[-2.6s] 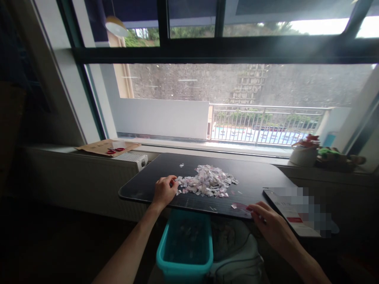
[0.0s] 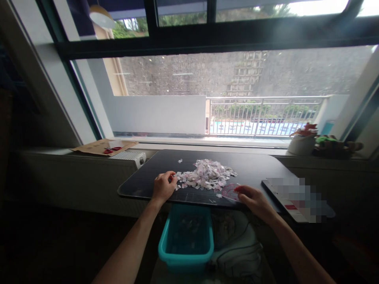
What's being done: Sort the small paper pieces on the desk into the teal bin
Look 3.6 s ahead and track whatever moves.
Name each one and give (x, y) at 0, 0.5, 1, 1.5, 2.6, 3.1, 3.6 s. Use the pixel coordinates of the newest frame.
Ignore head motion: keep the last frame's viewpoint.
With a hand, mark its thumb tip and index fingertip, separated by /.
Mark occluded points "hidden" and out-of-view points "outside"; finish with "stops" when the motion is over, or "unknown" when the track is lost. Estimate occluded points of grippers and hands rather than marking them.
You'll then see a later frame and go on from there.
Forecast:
translucent pink plastic protractor: (230, 192) (232, 190) (230, 194) (231, 193) (224, 191) (208, 198) (230, 186)
right hand: (240, 195)/(234, 193) (240, 193)/(236, 190) (240, 197)/(234, 195) (239, 196)/(234, 194) (228, 194)/(225, 194) (215, 201)/(211, 200) (236, 189)/(233, 186)

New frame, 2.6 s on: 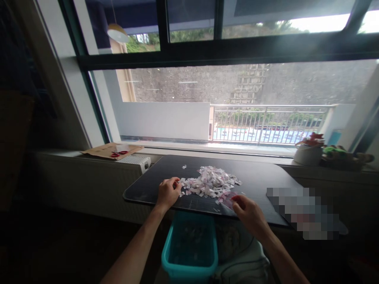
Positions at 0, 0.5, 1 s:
translucent pink plastic protractor: (229, 200) (212, 207) (235, 195)
right hand: (233, 203)/(230, 203) (220, 210)/(215, 209) (241, 198)/(238, 196)

